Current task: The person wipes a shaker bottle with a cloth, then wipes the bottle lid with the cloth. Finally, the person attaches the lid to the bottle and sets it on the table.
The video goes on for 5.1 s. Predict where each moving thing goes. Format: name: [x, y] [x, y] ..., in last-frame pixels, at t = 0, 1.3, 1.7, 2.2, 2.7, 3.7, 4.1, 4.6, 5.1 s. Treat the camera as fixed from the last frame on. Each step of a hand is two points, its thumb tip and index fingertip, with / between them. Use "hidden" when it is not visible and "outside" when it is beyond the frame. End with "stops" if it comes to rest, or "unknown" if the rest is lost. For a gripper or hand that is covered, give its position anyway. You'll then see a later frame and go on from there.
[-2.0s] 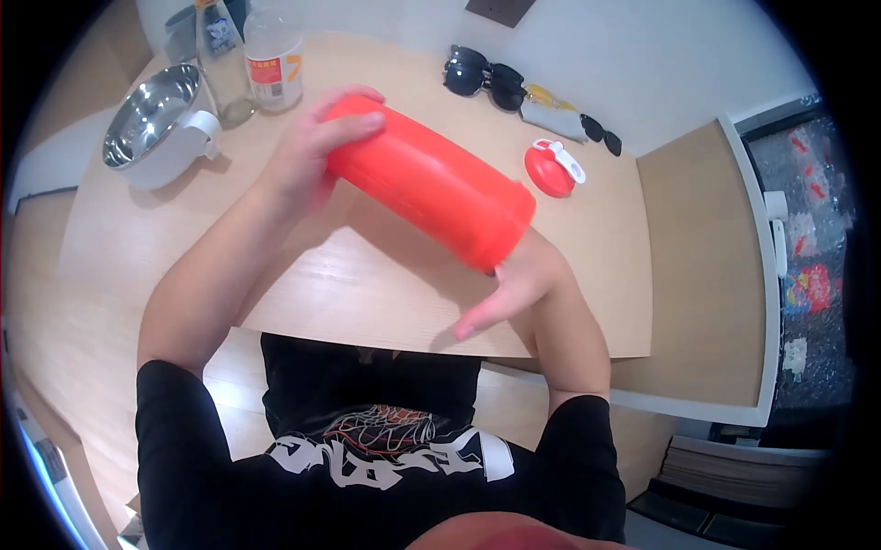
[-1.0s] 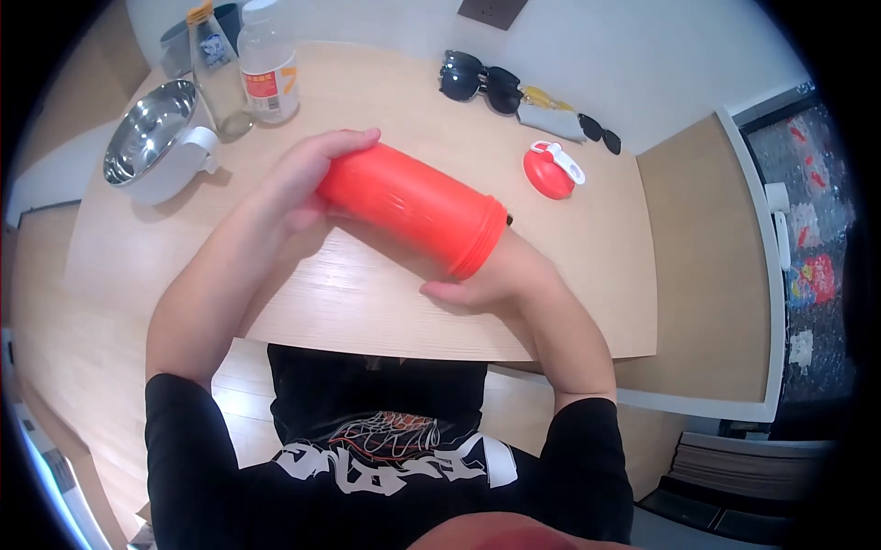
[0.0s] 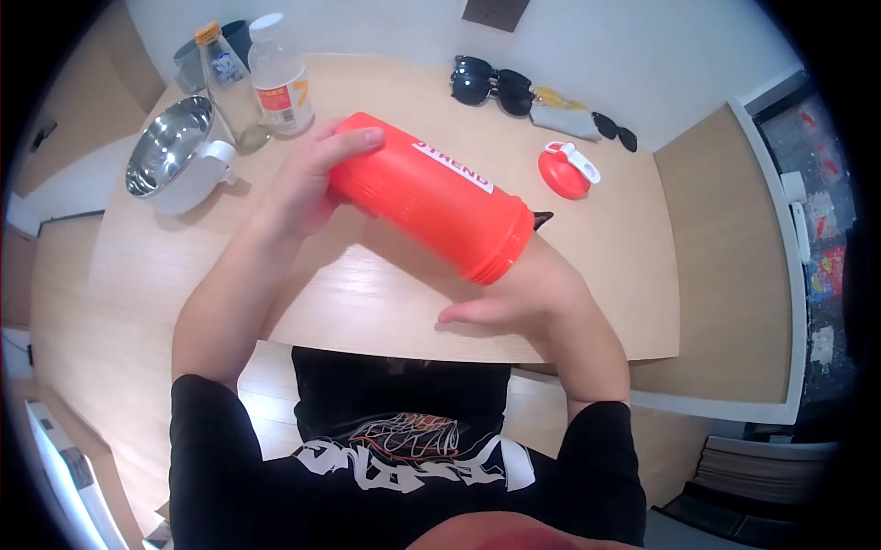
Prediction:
red shaker bottle: [429, 197] [438, 197] [424, 203] [430, 211] [390, 181] [500, 98] [361, 76] stops
red lid with white flip cap: [566, 170] [566, 170] [566, 170] [566, 170] [566, 170] [566, 170] [566, 170] [557, 167] [528, 158]
purple and gray cloth: [541, 219] hidden hidden [534, 239] [504, 253] [476, 256] stops
left hand: [373, 126]/[385, 126] [382, 161]/[395, 129] [385, 161]/[379, 111] [384, 144]/[387, 133] [307, 150]/[333, 98] [423, 193]/[431, 171] [429, 244]/[431, 208] [424, 302]/[441, 227] [448, 225]/[406, 116]
right hand: [448, 315]/[432, 222] [448, 295]/[427, 217] [443, 331]/[410, 225] [437, 293]/[427, 234] [510, 273]/[468, 210] [440, 158]/[472, 86] [337, 116]/[384, 57] [558, 167]/[578, 147] [527, 150]/[540, 128]

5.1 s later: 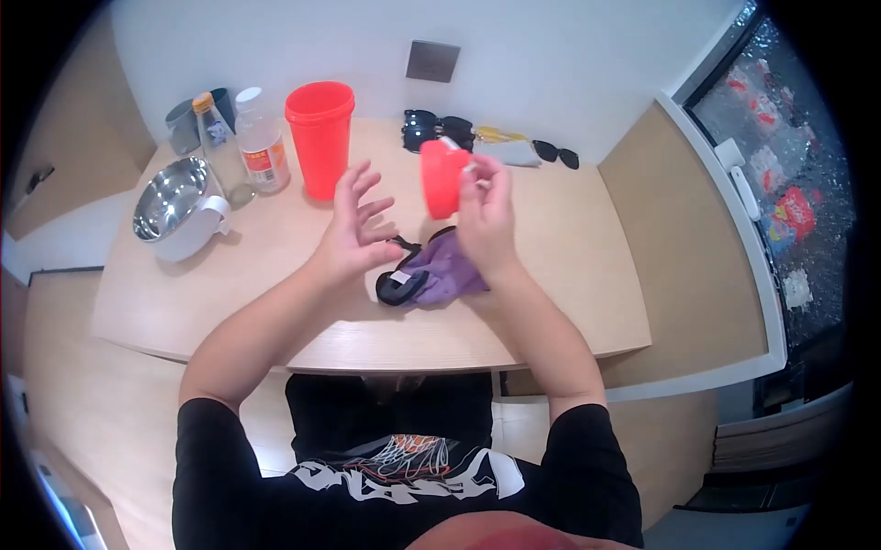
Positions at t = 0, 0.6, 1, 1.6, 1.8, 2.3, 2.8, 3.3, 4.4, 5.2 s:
red lid with white flip cap: [443, 177] [400, 234] [405, 249] [405, 248] [404, 243] [412, 218] [411, 218] [391, 191] [395, 205] [427, 241]
left hand: [401, 245]/[363, 167] [411, 264]/[430, 233] [413, 283]/[434, 264] [412, 280]/[441, 259] [414, 274]/[440, 251] [428, 251]/[414, 198] [422, 249]/[418, 203] [392, 209]/[398, 180] [376, 195]/[399, 192] [417, 258]/[431, 232]
right hand: [459, 179]/[470, 161] [410, 296]/[397, 208] [421, 300]/[393, 221] [432, 298]/[393, 223] [428, 297]/[391, 221] [393, 289]/[415, 202] [397, 281]/[415, 205] [431, 255]/[416, 199] [463, 216]/[448, 223] [445, 209]/[439, 220]

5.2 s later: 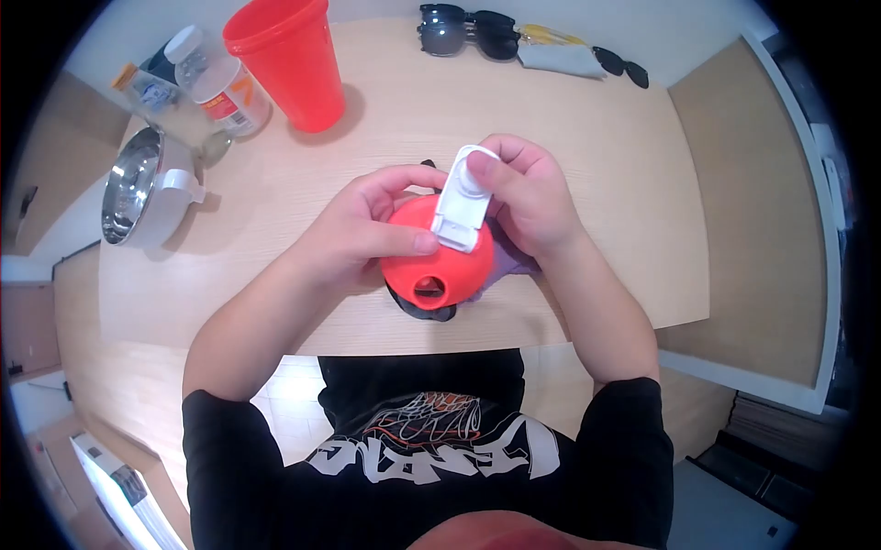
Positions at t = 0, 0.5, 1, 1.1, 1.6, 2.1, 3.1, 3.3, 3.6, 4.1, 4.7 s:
red lid with white flip cap: [439, 249] [417, 246] [420, 258] [419, 254] [371, 175] [381, 191] [397, 222] [397, 220] [399, 212] [380, 182] [370, 170]
purple and gray cloth: [498, 261] [498, 261] [498, 261] [498, 261] [447, 272] [458, 259] [473, 256] [462, 249] [463, 239] [499, 200] [481, 210]
left hand: [431, 242]/[456, 186] [410, 203]/[425, 195] [419, 213]/[441, 193] [418, 207]/[442, 192] [323, 127]/[351, 113] [353, 141]/[374, 134] [376, 168]/[407, 159] [384, 166]/[405, 162] [387, 164]/[405, 152] [360, 142]/[375, 125] [342, 132]/[354, 115]
right hand: [475, 155]/[467, 169] [443, 184]/[426, 178] [459, 188]/[426, 158] [455, 186]/[425, 155] [432, 230]/[426, 195] [444, 267]/[435, 243] [443, 241]/[452, 213] [444, 225]/[450, 198] [454, 202]/[459, 182] [566, 150]/[543, 120] [524, 151]/[512, 121]

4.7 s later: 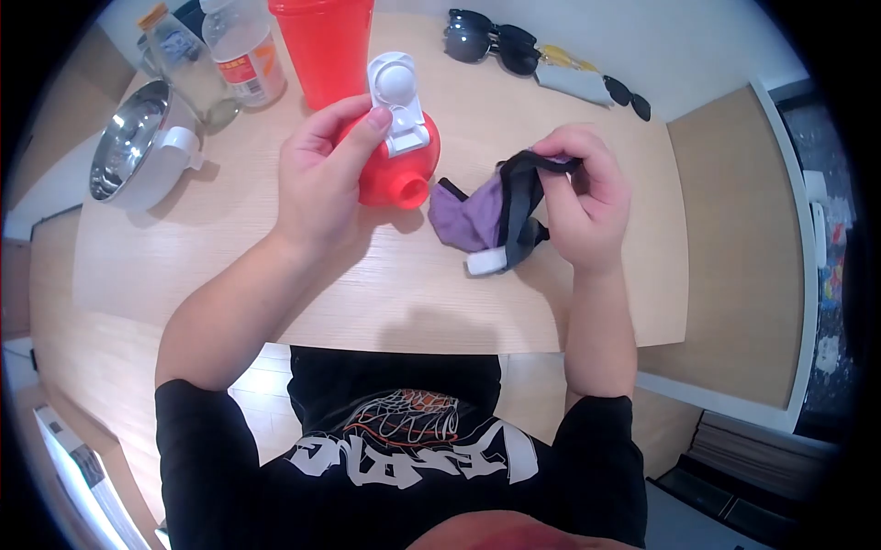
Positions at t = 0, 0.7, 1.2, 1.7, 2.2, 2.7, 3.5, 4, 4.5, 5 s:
red lid with white flip cap: [399, 155] [420, 174] [415, 172] [429, 216] [430, 226] [425, 240] [424, 267] [427, 265] [432, 268] [427, 251]
purple and gray cloth: [498, 212] [475, 240] [472, 238] [481, 238] [473, 236] [494, 234] [503, 246] [493, 237] [487, 245] [485, 246]
left hand: [382, 111]/[390, 98] [448, 200]/[442, 157] [437, 180]/[423, 142] [416, 167]/[436, 160] [420, 170]/[444, 171] [424, 175]/[442, 181] [440, 212]/[456, 220] [440, 210]/[455, 215] [448, 216]/[459, 223] [438, 196]/[456, 203]
right hand: [547, 161]/[544, 132] [453, 189]/[463, 178] [451, 183]/[458, 173] [452, 188]/[467, 169] [449, 188]/[460, 179] [487, 184]/[477, 177] [493, 215]/[477, 197] [473, 210]/[479, 193] [472, 207]/[480, 173] [457, 219]/[487, 167]

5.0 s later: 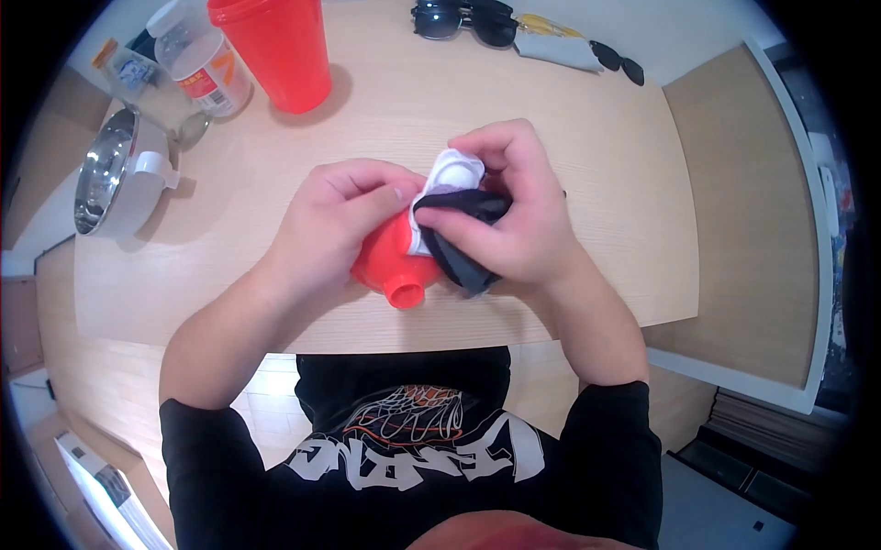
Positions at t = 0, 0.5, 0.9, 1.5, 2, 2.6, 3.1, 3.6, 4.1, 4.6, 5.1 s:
red lid with white flip cap: [401, 249] [408, 242] [416, 246] [403, 234] [405, 249] [408, 255] [408, 251] [405, 213] [367, 175] [359, 174] [381, 198]
purple and gray cloth: [463, 238] [467, 232] [478, 222] [492, 221] [478, 245] [475, 243] [476, 235] [509, 189] [426, 182] [423, 187] [449, 191]
left hand: [406, 188]/[429, 193] [410, 207]/[439, 182] [415, 217]/[449, 197] [377, 186]/[422, 175] [385, 190]/[423, 181] [402, 203]/[431, 194] [400, 198]/[430, 188] [393, 167]/[412, 147] [326, 131]/[347, 106] [309, 121]/[345, 101] [352, 140]/[361, 134]
right hand: [428, 211]/[457, 148] [423, 216]/[470, 151] [467, 165]/[472, 183] [482, 169]/[445, 160] [448, 214]/[450, 182] [434, 212]/[455, 191] [443, 179]/[454, 190] [564, 93]/[530, 103] [415, 212]/[412, 168] [427, 190]/[409, 166] [453, 168]/[437, 143]

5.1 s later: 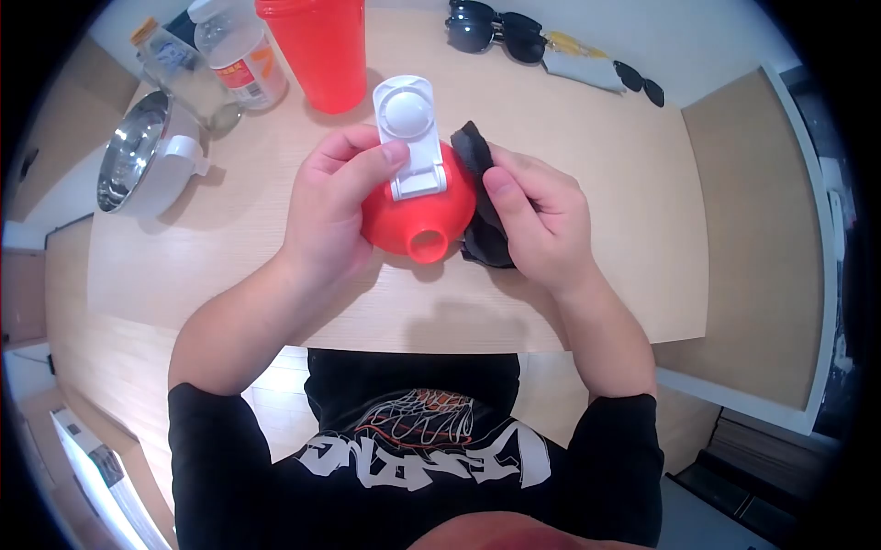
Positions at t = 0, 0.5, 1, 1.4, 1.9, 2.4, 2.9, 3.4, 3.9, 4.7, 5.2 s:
red lid with white flip cap: [418, 201] [410, 195] [418, 205] [404, 189] [419, 205] [384, 150] [380, 148] [403, 186] [397, 162] [406, 163] [405, 167]
purple and gray cloth: [482, 199] [465, 189] [474, 189] [463, 192] [473, 188] [443, 185] [439, 193] [460, 220] [448, 230] [436, 220] [427, 211]
left hand: [395, 144]/[402, 139] [385, 134]/[402, 129] [379, 134]/[434, 134] [363, 119]/[416, 113] [387, 135]/[431, 134] [312, 99]/[359, 85] [299, 100]/[345, 82] [367, 119]/[395, 120] [347, 105]/[362, 112] [384, 135]/[379, 126] [363, 124]/[378, 134]
right hand: [488, 178]/[472, 153] [456, 221]/[451, 184] [473, 227]/[458, 183] [457, 238]/[442, 201] [474, 205]/[457, 176] [437, 225]/[421, 177] [418, 243]/[401, 190] [459, 189]/[446, 154] [446, 208]/[427, 169] [415, 223]/[435, 186] [405, 223]/[432, 172]

